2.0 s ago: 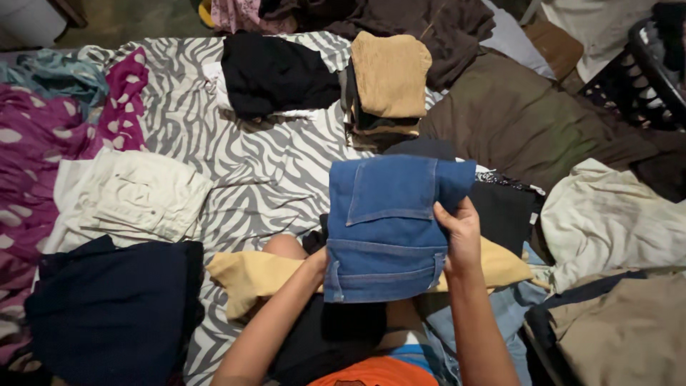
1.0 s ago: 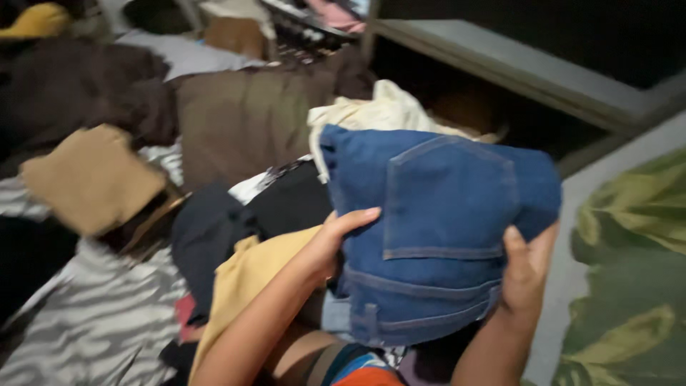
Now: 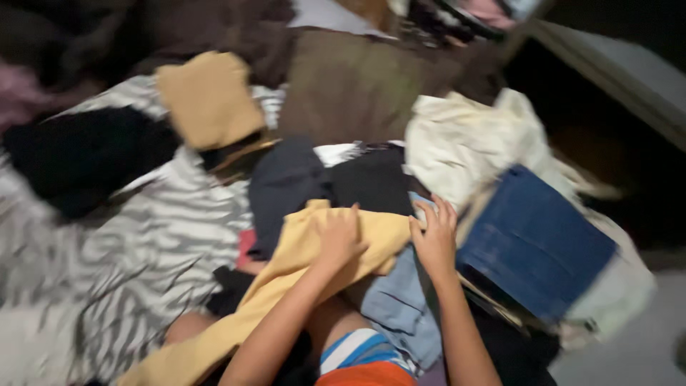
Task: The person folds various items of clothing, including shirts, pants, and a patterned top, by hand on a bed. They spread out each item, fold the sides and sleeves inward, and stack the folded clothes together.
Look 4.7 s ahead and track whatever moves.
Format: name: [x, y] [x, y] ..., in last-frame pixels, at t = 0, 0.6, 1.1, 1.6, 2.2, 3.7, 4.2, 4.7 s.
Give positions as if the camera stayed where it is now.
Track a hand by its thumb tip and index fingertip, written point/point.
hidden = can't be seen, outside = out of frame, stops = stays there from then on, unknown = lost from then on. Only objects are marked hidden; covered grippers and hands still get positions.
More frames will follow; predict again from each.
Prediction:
yellow pants: [305, 257] [293, 311] [154, 298] [209, 317] [222, 293] [233, 335] [235, 336] [227, 339]
left hand: [365, 249]/[359, 212] [280, 338]/[280, 320] outside [165, 331]/[166, 285] [93, 378]/[73, 383] [270, 384]/[270, 385] [213, 311]/[210, 293] [205, 311]/[203, 300]
right hand: [411, 219]/[422, 200] [337, 321]/[307, 287] [329, 175]/[301, 162] [187, 283]/[174, 262] [259, 230]/[263, 230] [231, 293]/[219, 270] [243, 311]/[236, 307] [260, 295]/[246, 294]

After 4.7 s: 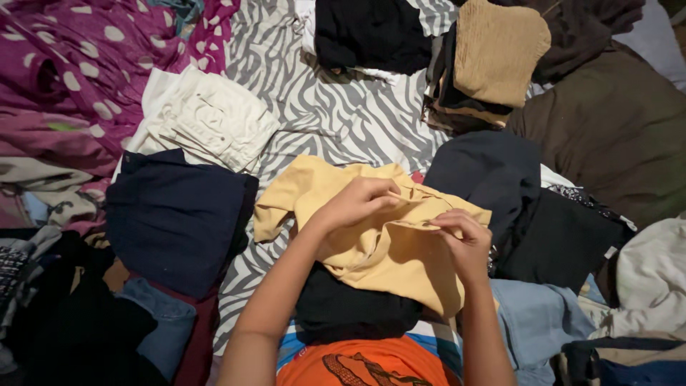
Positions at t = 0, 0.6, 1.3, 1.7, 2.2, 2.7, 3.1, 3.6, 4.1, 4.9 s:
yellow pants: [384, 236] [379, 243] [379, 247] [371, 246] [365, 235] [363, 231] [363, 227] [370, 229] [368, 226] [369, 234]
left hand: [395, 204]/[395, 196] [406, 221]/[401, 225] [401, 228]/[394, 231] [391, 215]/[384, 221] [354, 246]/[354, 237] [358, 274]/[351, 266] [362, 274]/[357, 265] [363, 274]/[362, 270] [367, 271]/[362, 263] [378, 272]/[366, 276]
right hand: [435, 230]/[432, 220] [418, 232]/[422, 229] [415, 237]/[420, 231] [411, 226]/[413, 220] [415, 220]/[420, 200] [380, 255]/[376, 249] [373, 262]/[374, 258] [366, 267]/[376, 261] [374, 257]/[377, 256] [401, 215]/[405, 216]

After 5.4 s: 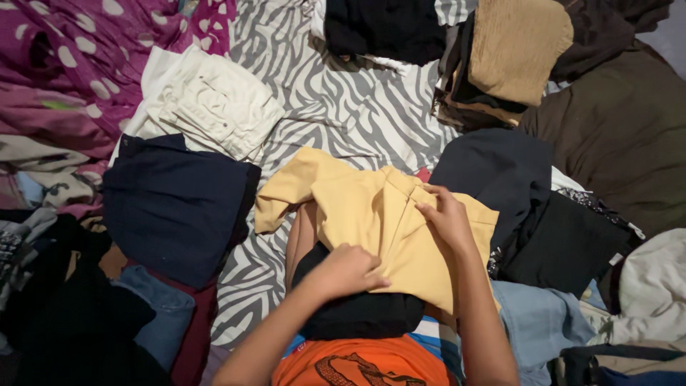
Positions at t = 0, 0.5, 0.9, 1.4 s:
left hand: [384, 277]/[368, 270] [416, 205]/[428, 187] [427, 221]/[413, 224] [433, 241]/[426, 237]
right hand: [418, 204]/[424, 195] [428, 235]/[425, 222] [434, 238]/[439, 230] [434, 245]/[443, 243]

